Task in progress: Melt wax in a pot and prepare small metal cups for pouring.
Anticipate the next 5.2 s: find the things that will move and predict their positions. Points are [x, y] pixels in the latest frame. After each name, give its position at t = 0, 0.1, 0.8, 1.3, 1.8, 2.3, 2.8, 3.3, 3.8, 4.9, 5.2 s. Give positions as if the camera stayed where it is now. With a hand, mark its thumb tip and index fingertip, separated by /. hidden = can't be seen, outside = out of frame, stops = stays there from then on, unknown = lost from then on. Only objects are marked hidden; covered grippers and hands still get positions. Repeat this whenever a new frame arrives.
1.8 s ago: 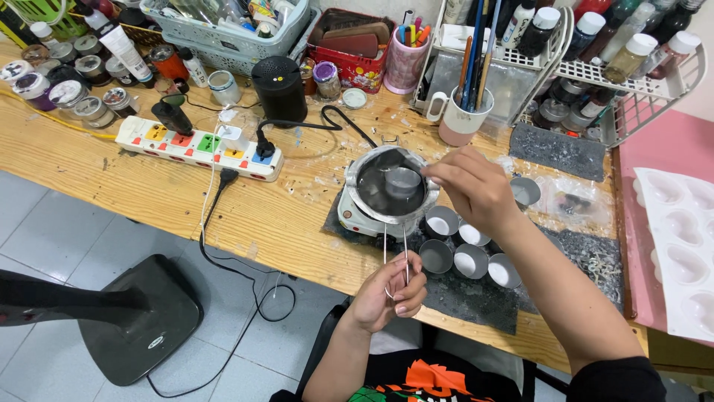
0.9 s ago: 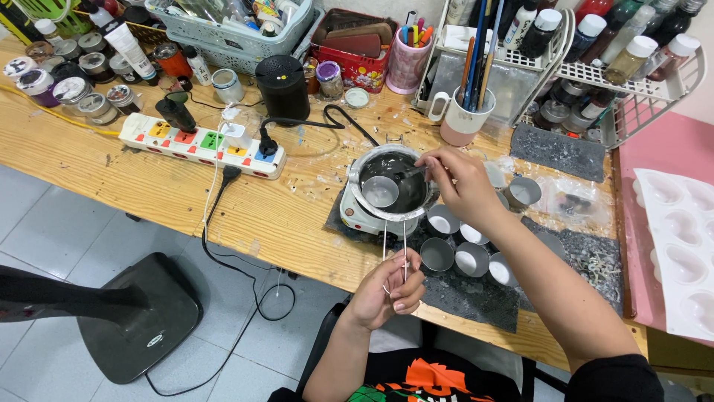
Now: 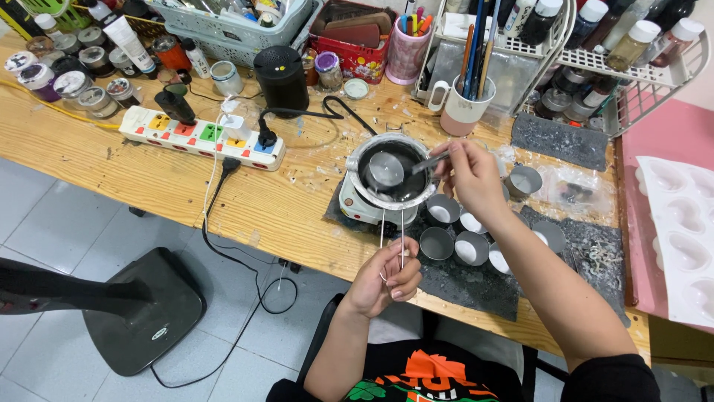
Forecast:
metal melting pot with wire handle: [392, 171] [394, 171] [398, 179] stops
metal spoon: [427, 163] [435, 158] [442, 180] [440, 187] [424, 183] [436, 178] [423, 182] [430, 185] [446, 180] [424, 198] [425, 195]
small metal cup: [385, 171] [388, 165] [382, 182] [382, 182] [392, 185] [387, 186] [389, 196] [390, 183] [388, 176] [411, 198] [410, 185]
left hand: [397, 242]/[412, 256] [395, 243]/[414, 253] [372, 249]/[402, 247] [382, 253]/[409, 248] [383, 253]/[410, 248] [384, 254]/[412, 249] [386, 253]/[413, 249] stops
right hand: [451, 147]/[432, 158] [460, 144]/[441, 153] [456, 165]/[447, 171] [456, 178]/[446, 179] [431, 201]/[427, 192] [455, 165]/[442, 169] [433, 191]/[429, 186] [459, 159]/[443, 171] [470, 161]/[458, 169] [439, 203]/[436, 202] [442, 194]/[439, 196]

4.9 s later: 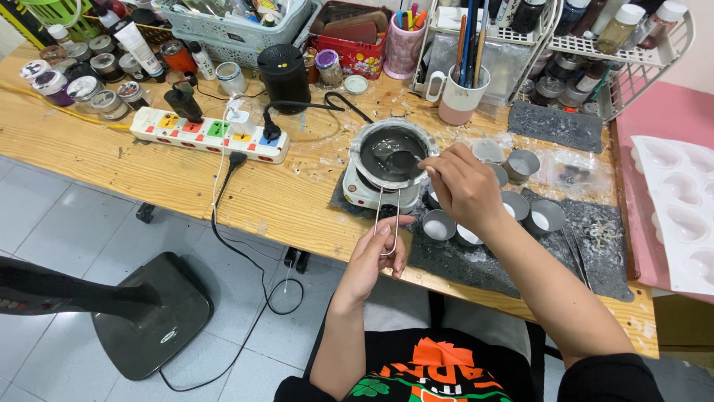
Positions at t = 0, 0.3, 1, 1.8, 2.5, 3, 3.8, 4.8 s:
metal spoon: [414, 162] [416, 162] [432, 137] [408, 161] [399, 164] [396, 154] [402, 165] [409, 150]
small metal cup: [402, 163] [401, 154] [404, 158] [385, 165] [380, 165] [383, 162] [382, 169] [392, 155]
left hand: [384, 223]/[412, 220] [385, 224]/[412, 219] [387, 225]/[413, 220] [349, 219]/[380, 216] [349, 221]/[378, 217] [350, 223]/[380, 218] [352, 225]/[382, 219] [365, 228]/[391, 221]
right hand: [427, 166]/[425, 165] [431, 160]/[428, 162] [462, 133]/[453, 135] [424, 169]/[419, 164] [419, 173]/[413, 166] [414, 166]/[408, 159] [421, 172]/[414, 165] [426, 166]/[419, 156]

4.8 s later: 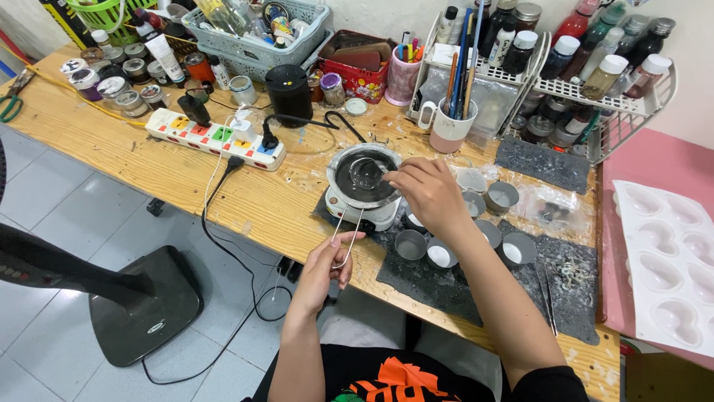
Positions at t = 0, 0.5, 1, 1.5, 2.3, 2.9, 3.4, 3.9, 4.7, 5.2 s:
metal spoon: [380, 170] [382, 176] [378, 182] [380, 185] [380, 176] [386, 182] [382, 178] [386, 181] [383, 168] [386, 163]
small metal cup: [365, 173] [374, 180] [362, 188] [364, 187] [367, 184] [373, 188] [364, 181] [370, 187] [374, 174] [377, 174]
left hand: [336, 238]/[363, 234] [331, 245]/[349, 234] [303, 240]/[337, 237] [371, 235]/[361, 236] [364, 265]/[371, 240] [342, 242]/[365, 233] [312, 240]/[356, 248] [346, 244]/[369, 231] [360, 238]/[354, 228] [324, 199]/[315, 183]

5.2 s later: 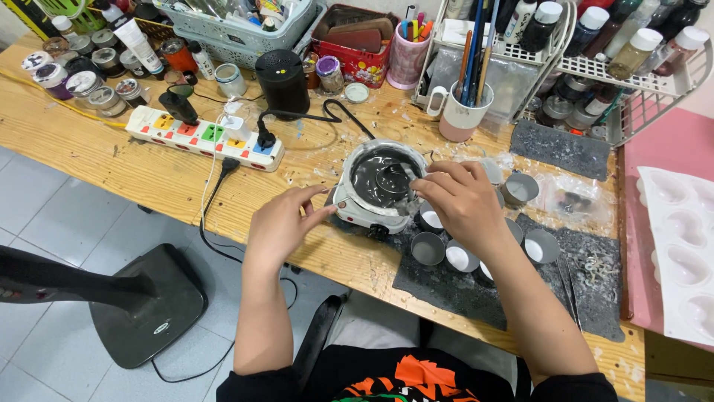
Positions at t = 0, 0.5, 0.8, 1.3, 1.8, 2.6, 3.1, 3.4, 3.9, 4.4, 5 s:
metal spoon: [406, 173] [408, 174] [408, 183] [421, 159] [430, 124] [440, 159] [442, 147] [438, 171] [425, 175] [406, 153] [421, 160]
left hand: [335, 212]/[323, 192] [334, 210]/[324, 187] [339, 216]/[325, 194] [350, 225]/[335, 202] [331, 202]/[332, 175] [330, 199]/[332, 174] [330, 200]/[330, 175] [331, 201]/[331, 176] [338, 210]/[333, 187] [341, 213]/[336, 191] [342, 215]/[335, 194]
right hand: [421, 195]/[416, 185] [422, 192]/[418, 182] [424, 202]/[419, 191] [437, 173]/[436, 168] [477, 124]/[465, 126] [479, 160]/[470, 162] [485, 155]/[473, 153] [473, 185]/[465, 180] [457, 201]/[440, 186] [440, 168]/[425, 159] [442, 176]/[434, 166]

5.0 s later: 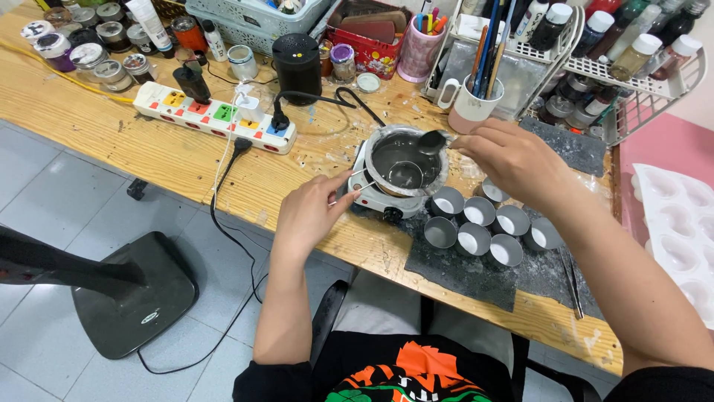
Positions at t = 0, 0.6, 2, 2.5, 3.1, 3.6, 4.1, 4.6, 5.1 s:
metal spoon: [444, 141] [406, 142] [464, 111] [473, 131] [485, 137] [481, 142] [484, 153] [488, 152] [478, 136]
left hand: [359, 195]/[350, 175] [364, 204]/[355, 182] [355, 193]/[352, 167] [351, 183]/[351, 163] [356, 191]/[351, 167] [359, 199]/[354, 175] [365, 204]/[355, 182] stops
right hand: [464, 157]/[457, 147] [408, 130]/[412, 127] [512, 115]/[497, 113] [528, 129]/[511, 131] [521, 155]/[511, 145] [512, 169]/[503, 159] [512, 185]/[504, 174] [513, 186]/[507, 174] [517, 160]/[507, 153]

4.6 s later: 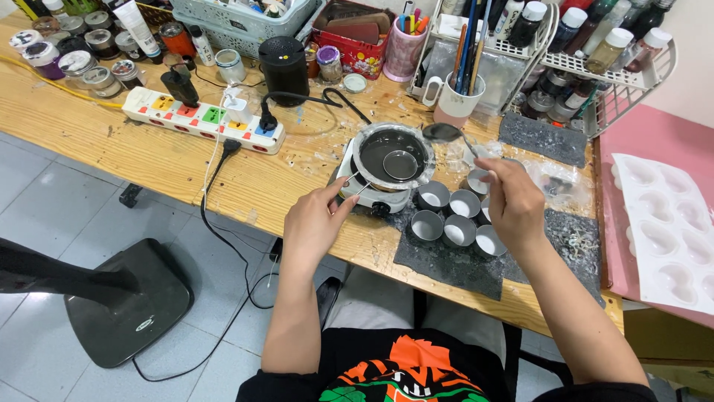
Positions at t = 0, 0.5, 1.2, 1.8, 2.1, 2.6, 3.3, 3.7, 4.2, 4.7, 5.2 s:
metal spoon: [465, 141] [455, 125] [423, 127] [446, 117] [464, 124] [466, 126] [462, 161] [471, 150] [467, 141] [449, 155] [409, 146]
left hand: [357, 200]/[346, 180] [352, 198]/[342, 179] [344, 184]/[336, 164] [339, 181]/[337, 160] [336, 181]/[336, 160] [338, 181]/[335, 160] [348, 190]/[340, 170] [363, 207]/[345, 188] [384, 213]/[408, 221] [404, 206]/[427, 223] [406, 208]/[434, 221]
right hand: [490, 172]/[483, 161] [492, 147]/[482, 141] [463, 144]/[444, 132] [482, 131]/[471, 120] [504, 137]/[492, 134] [506, 144]/[494, 138] [490, 190]/[484, 183] [500, 175]/[493, 168] [497, 167]/[488, 162] [474, 186]/[469, 176] [441, 159]/[410, 145]

